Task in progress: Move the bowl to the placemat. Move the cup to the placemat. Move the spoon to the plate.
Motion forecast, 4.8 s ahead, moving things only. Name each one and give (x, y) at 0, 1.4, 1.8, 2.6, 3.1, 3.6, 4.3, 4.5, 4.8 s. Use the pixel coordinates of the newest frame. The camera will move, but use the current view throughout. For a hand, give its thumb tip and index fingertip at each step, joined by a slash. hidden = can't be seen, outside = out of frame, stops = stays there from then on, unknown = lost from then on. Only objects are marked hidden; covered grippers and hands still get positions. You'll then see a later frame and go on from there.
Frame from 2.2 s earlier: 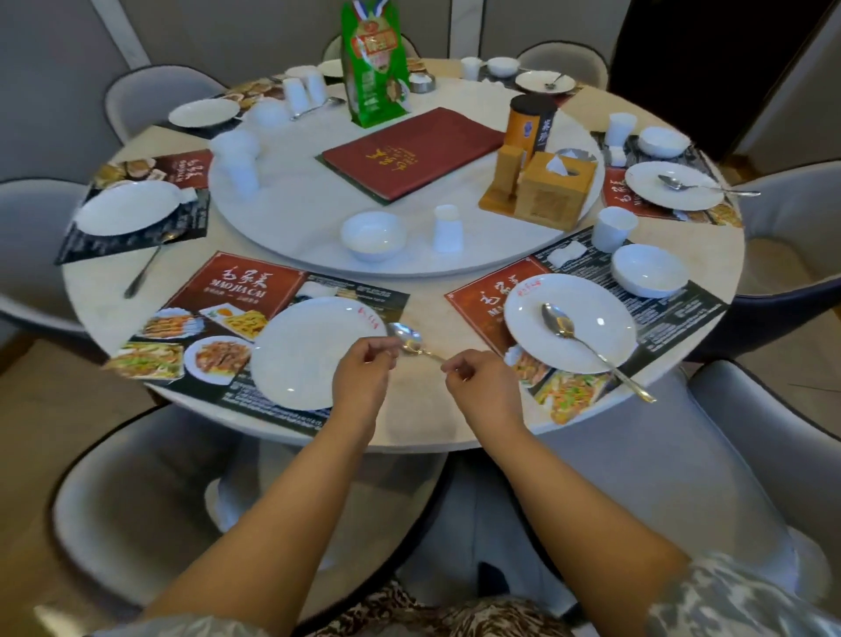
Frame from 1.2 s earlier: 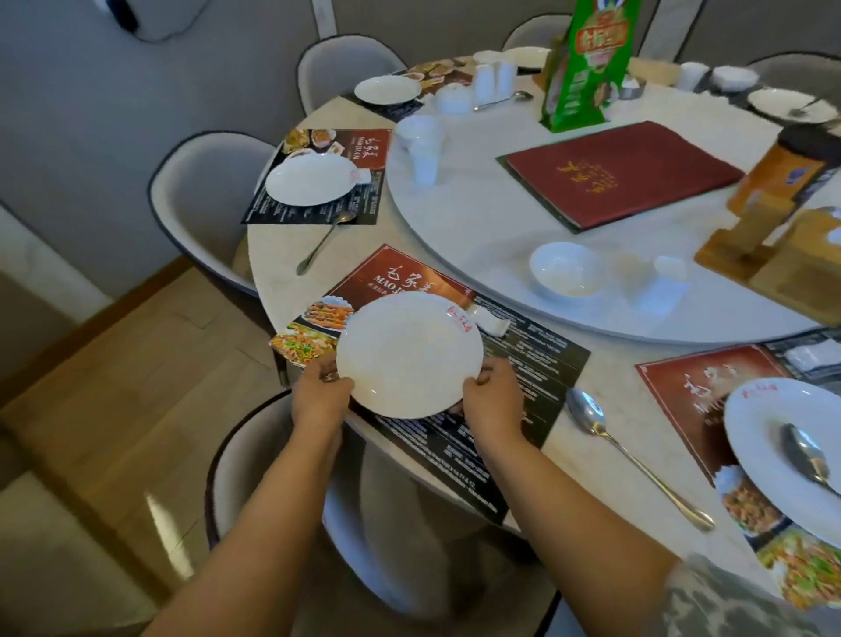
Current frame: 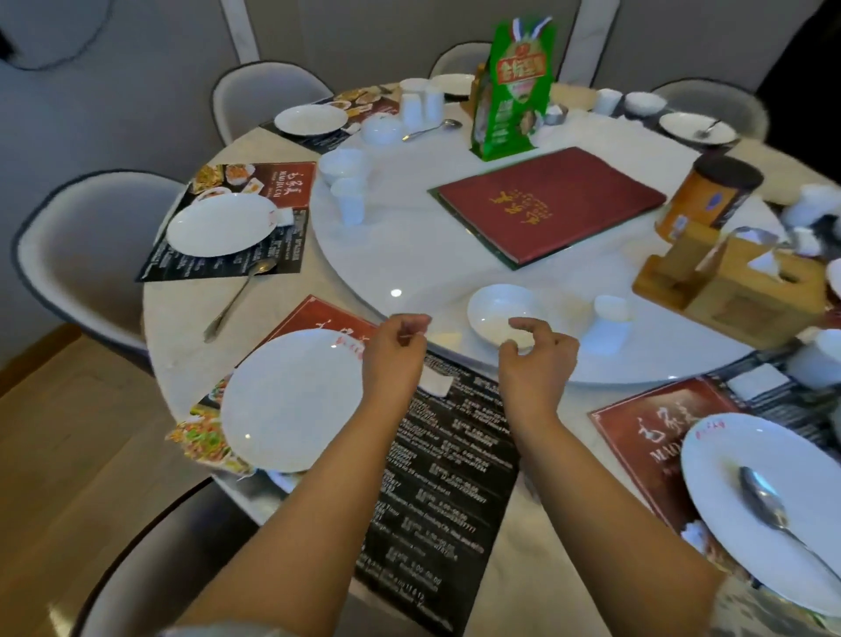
small white bowl: (506, 315) (422, 462) stops
small white cup: (607, 324) (607, 324) (607, 324) (603, 313) (559, 309) (507, 378) (496, 393) stops
left hand: (421, 334)/(431, 317) (380, 470)/(378, 432) (406, 433)/(407, 399) (550, 356)/(538, 330) (536, 311)/(535, 318) (494, 372)/(488, 353) (530, 513)/(541, 472) (527, 594)/(521, 531) (529, 596)/(519, 536)
right hand: (512, 343)/(513, 321) (452, 479)/(464, 435) (500, 443)/(505, 408) (599, 320)/(595, 285) (570, 319)/(596, 284) (503, 408)/(512, 358) (571, 473)/(559, 453) (615, 526)/(598, 512) (619, 536)/(610, 529)

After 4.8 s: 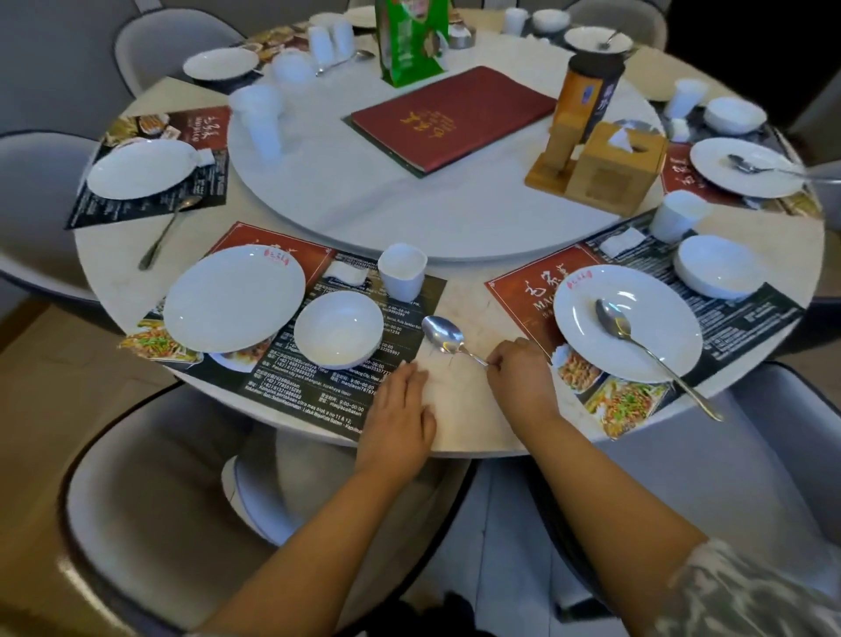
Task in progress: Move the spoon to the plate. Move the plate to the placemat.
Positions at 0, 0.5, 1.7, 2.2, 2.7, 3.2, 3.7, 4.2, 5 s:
long metal spoon: (478, 359) (391, 327) (218, 322) (231, 335) stops
white plate with red lettering: (142, 169) (142, 169) (142, 169) (142, 169) (142, 169) (142, 169) (137, 167) (142, 122) (139, 118)
left hand: (428, 406)/(423, 372) (361, 365)/(382, 375) (178, 355)/(192, 368) (115, 304)/(132, 310) (33, 217)/(47, 222) (69, 156)/(81, 154) (100, 152)/(118, 142) (113, 108)/(135, 102) (142, 88)/(154, 82)
right hand: (498, 357)/(494, 357) (386, 349)/(382, 343) (246, 350)/(242, 335) (176, 291)/(164, 282) (82, 218)/(73, 210) (140, 172)/(143, 165) (176, 176)/(181, 168) (177, 137)/(183, 132) (195, 112)/(206, 105)

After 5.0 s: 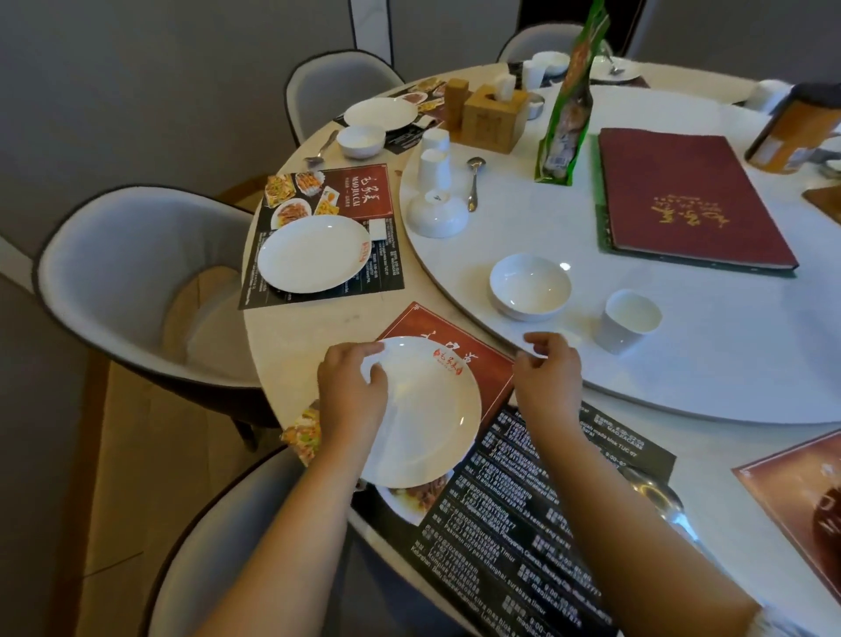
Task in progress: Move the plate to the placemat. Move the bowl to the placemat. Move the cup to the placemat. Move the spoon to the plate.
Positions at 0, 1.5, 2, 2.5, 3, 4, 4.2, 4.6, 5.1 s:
small white bowl: (531, 286) (540, 464) (525, 507) stops
small white cup: (628, 320) (628, 320) (628, 320) (628, 320) (625, 320) (616, 427) stops
long metal spoon: (681, 523) (681, 523) (681, 523) (681, 523) (681, 523) (681, 523) (681, 523) (681, 523) (688, 543)
left hand: (376, 362)/(382, 342) (505, 473)/(492, 431) (491, 519)/(475, 468) (544, 438)/(553, 417) (584, 316)/(592, 298) (564, 413)/(597, 409) (575, 419)/(600, 402) outside/(694, 601) outside/(642, 580)
right hand: (526, 352)/(525, 333) (582, 506)/(591, 467) (564, 558)/(577, 509) (639, 453)/(637, 437) (617, 341)/(663, 304) (619, 459)/(644, 411) (618, 463)/(649, 410) (731, 572)/(728, 536) (735, 573)/(718, 556)

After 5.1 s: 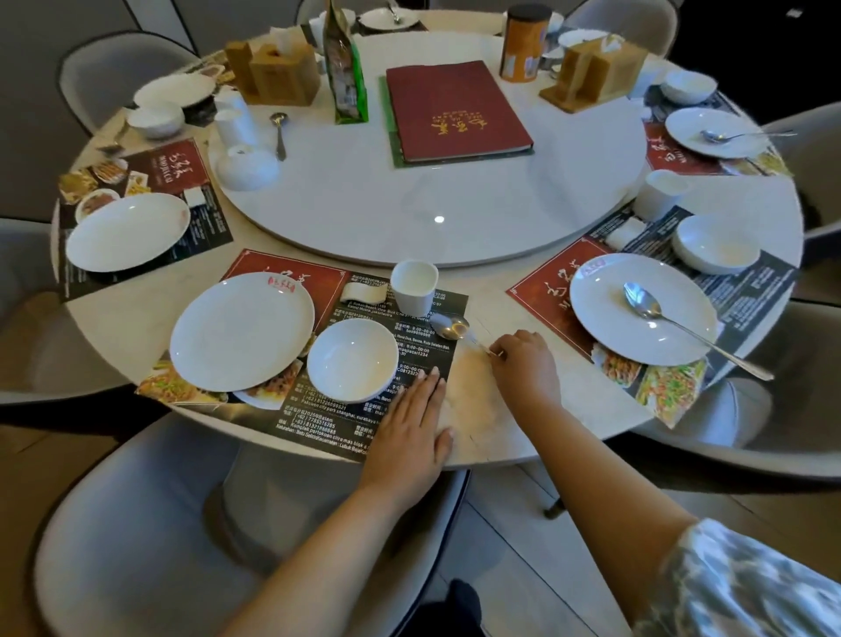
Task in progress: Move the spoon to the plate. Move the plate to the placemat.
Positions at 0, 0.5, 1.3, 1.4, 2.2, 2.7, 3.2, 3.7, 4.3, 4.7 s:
long metal spoon: (481, 347) (434, 346) (225, 348) (225, 350) (202, 347) (231, 339) stops
white plate with red lettering: (127, 232) (127, 232) (127, 232) (127, 232) (127, 232) (127, 232) (127, 232) (127, 232) (121, 231) (122, 214)
left hand: (453, 422)/(441, 372) (399, 401)/(415, 393) (183, 384)/(183, 371) (185, 383)/(178, 380) (126, 375)/(132, 371) (128, 363)/(136, 366) (73, 309)/(91, 313) (16, 247)/(23, 244) (54, 219)/(71, 205) (62, 203)/(81, 192)
right hand: (501, 348)/(495, 345) (423, 360)/(426, 359) (235, 389)/(239, 370) (234, 390)/(238, 372) (173, 349)/(160, 342) (179, 338)/(170, 328) (137, 310)/(136, 299) (87, 249)/(81, 240) (119, 243)/(157, 231) (137, 232)/(158, 221)

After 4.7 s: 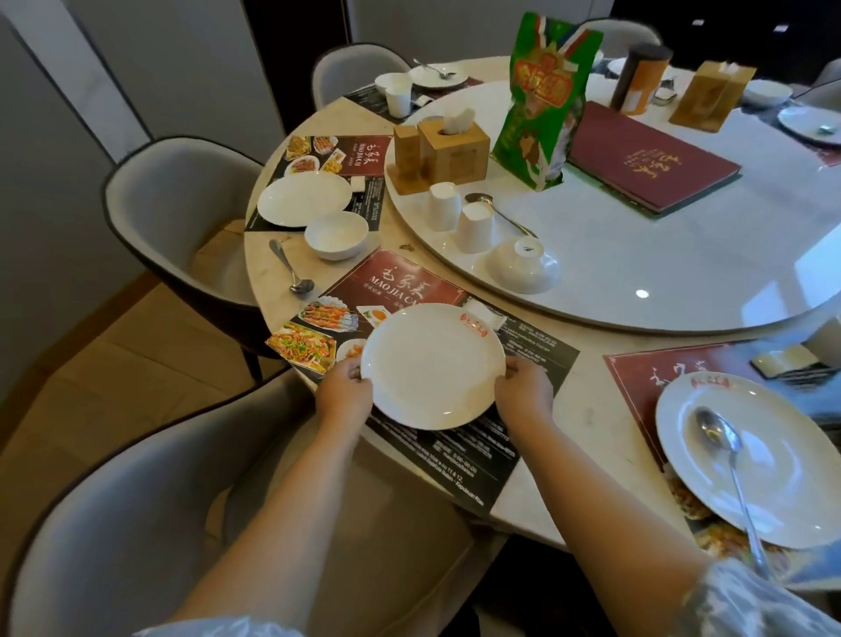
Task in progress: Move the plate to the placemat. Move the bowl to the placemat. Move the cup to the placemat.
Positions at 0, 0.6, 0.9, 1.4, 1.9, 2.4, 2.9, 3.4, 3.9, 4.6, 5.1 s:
white plate with red lettering: (432, 365) (378, 323) (377, 321) stops
small white bowl: (522, 264) (522, 264) (522, 264) (522, 264) (516, 262) (503, 273) (464, 382) stops
small white cup: (476, 227) (476, 227) (476, 227) (476, 227) (476, 227) (476, 227) (476, 227) (476, 227) (475, 225) (482, 224) (533, 303)
left hand: (363, 379)/(362, 356) (313, 337)/(314, 317) (317, 335)/(319, 315) (443, 311)/(459, 304) (487, 265)/(496, 244) (477, 263)/(491, 241) (427, 355)/(431, 347) (423, 347)/(422, 348) (453, 263)/(456, 253) (458, 242)/(466, 248) (507, 272)/(520, 274)
right hand: (508, 382)/(504, 359) (443, 330)/(437, 321) (444, 330)/(435, 323) (497, 303)/(510, 279) (497, 280)/(531, 230) (507, 271)/(507, 262) (504, 360)/(494, 367) (499, 348)/(498, 368) (475, 235)/(482, 200) (489, 212)/(502, 197) (519, 321)/(544, 281)

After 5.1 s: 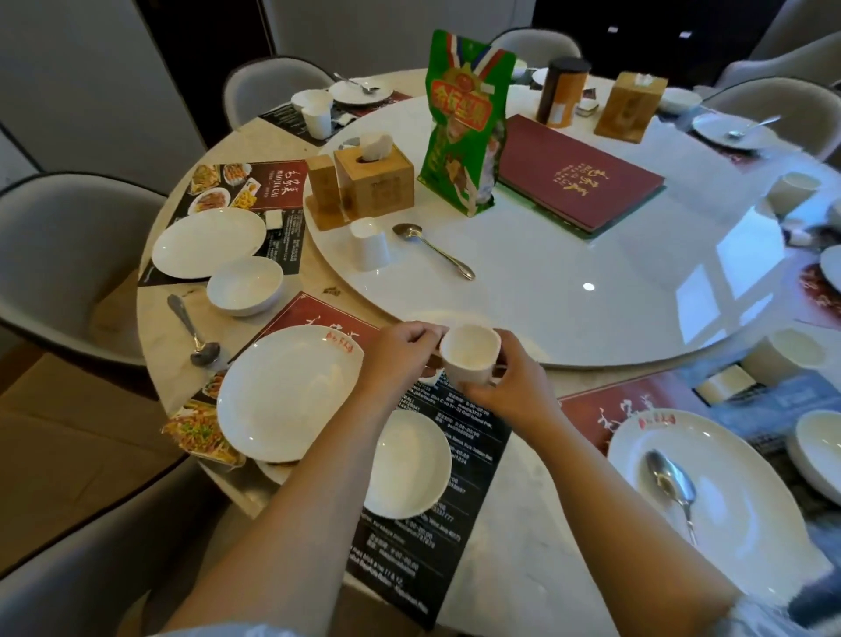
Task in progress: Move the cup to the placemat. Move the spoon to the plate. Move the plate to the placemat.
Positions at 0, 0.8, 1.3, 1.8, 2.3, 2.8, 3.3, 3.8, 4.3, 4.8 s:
small white cup: (469, 355) (475, 391) stops
long metal spoon: (435, 250) (435, 250) (431, 243) (428, 245) (395, 276) (280, 388) (269, 425) stops
left hand: (434, 329)/(449, 329) (432, 372)/(462, 370) (419, 299)/(417, 273) (421, 301)/(414, 276) (354, 317)/(375, 337) (240, 434)/(251, 456) (237, 465)/(239, 492) (217, 472)/(237, 488) (88, 475)/(112, 468) (2, 397)/(27, 390)
right hand: (453, 385)/(477, 334) (456, 416)/(489, 365) (455, 254)/(450, 246) (449, 253)/(444, 250) (379, 301)/(375, 297) (299, 430)/(295, 411) (296, 460)/(297, 442) (287, 462)/(289, 441) (173, 483)/(160, 464) (61, 399)/(52, 382)

